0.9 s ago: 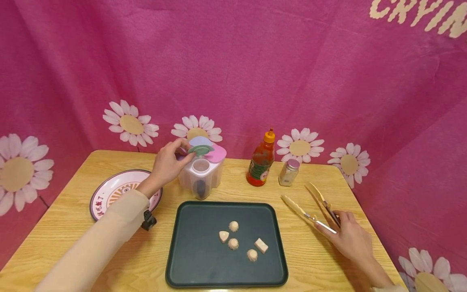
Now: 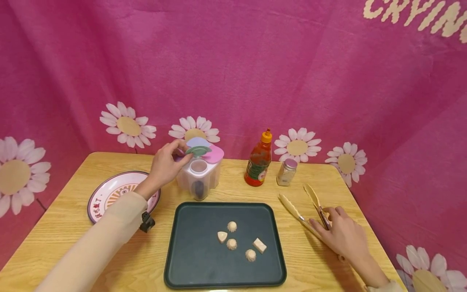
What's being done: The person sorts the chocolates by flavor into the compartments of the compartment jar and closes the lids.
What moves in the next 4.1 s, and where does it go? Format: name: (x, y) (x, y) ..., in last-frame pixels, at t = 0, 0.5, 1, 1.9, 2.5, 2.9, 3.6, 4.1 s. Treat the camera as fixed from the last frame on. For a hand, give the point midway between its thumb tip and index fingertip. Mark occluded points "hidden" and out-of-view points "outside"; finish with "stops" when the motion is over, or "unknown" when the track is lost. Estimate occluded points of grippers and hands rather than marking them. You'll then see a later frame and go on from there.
left hand: (195, 153) (194, 153) (195, 154) (195, 161) (197, 167) (197, 169) (202, 169) (209, 170)
right hand: (315, 213) (271, 194) (234, 168) (209, 161) (206, 170) (207, 171) (213, 160) (213, 154)

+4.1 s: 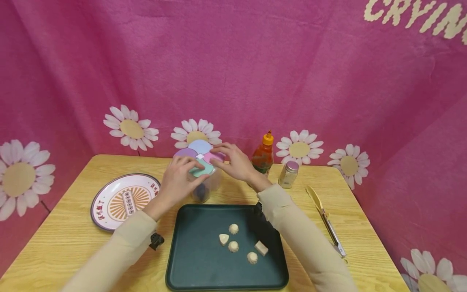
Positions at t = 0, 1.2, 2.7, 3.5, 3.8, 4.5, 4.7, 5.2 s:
clear compartment jar with pastel lids: (201, 173) (212, 172) stops
left hand: (210, 172) (201, 162) (212, 168) (209, 159) stops
right hand: (215, 156) (223, 174) (221, 167) (224, 159) (226, 155) (268, 181) (285, 192) (316, 211)

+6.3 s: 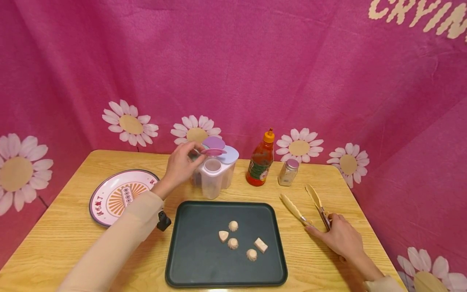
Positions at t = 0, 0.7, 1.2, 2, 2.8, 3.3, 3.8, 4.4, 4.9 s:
metal tongs with yellow tips: (314, 215) (322, 220) (313, 242) (302, 259) (297, 254) (282, 219) (262, 189) (249, 173) (269, 190)
rectangular white chocolate: (260, 245) (260, 245) (260, 245) (260, 245) (258, 238) (243, 201) (224, 173) (214, 163) (211, 187)
right hand: (317, 221) (324, 224) (313, 244) (308, 264) (304, 257) (290, 220) (271, 191) (260, 177) (280, 193)

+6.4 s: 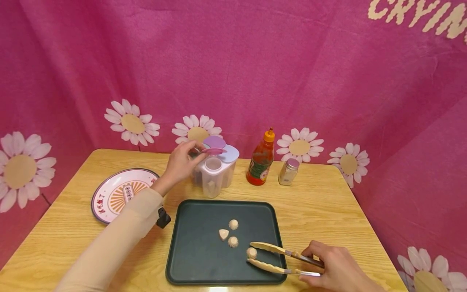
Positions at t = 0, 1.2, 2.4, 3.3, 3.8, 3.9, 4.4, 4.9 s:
metal tongs with yellow tips: (290, 262) (272, 196) (248, 168) (270, 205) (271, 223) (270, 224) (266, 229) (267, 225)
round white chocolate: (252, 253) (234, 187) (215, 161) (208, 190) stops
right hand: (300, 263) (282, 200) (260, 172) (281, 207) (281, 224) (280, 226) stops

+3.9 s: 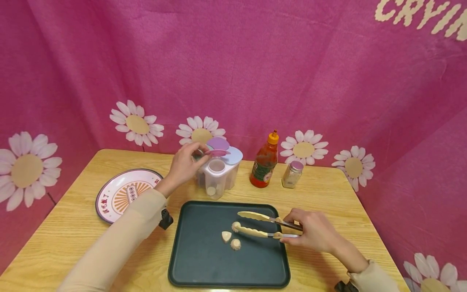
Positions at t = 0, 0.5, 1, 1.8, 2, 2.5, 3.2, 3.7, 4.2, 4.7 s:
metal tongs with yellow tips: (274, 227) (269, 231) (270, 228) (259, 179) (255, 173) (252, 171) (265, 185) (278, 214) (276, 242) (272, 249)
round white chocolate: (236, 226) (236, 226) (236, 222) (223, 170) (219, 164) (218, 163) (218, 189) stops
right hand: (283, 229) (278, 233) (280, 229) (271, 184) (266, 179) (263, 175) (277, 190) (288, 218) (286, 243) (282, 250)

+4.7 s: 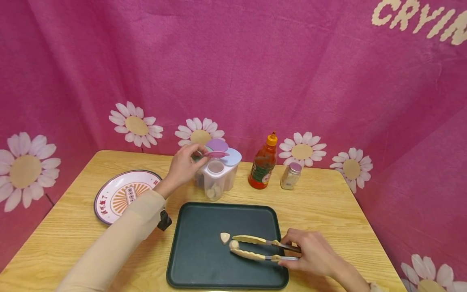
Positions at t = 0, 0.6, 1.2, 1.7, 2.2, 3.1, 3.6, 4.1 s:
metal tongs with yellow tips: (270, 250) (273, 242) (269, 198) (255, 179) (250, 176) (260, 231) (260, 242) (259, 242)
round white chocolate: (234, 245) (236, 236) (233, 188) (219, 169) (211, 191) stops
right hand: (280, 251) (283, 243) (281, 203) (266, 184) (261, 181) (270, 231) (270, 241) (269, 241)

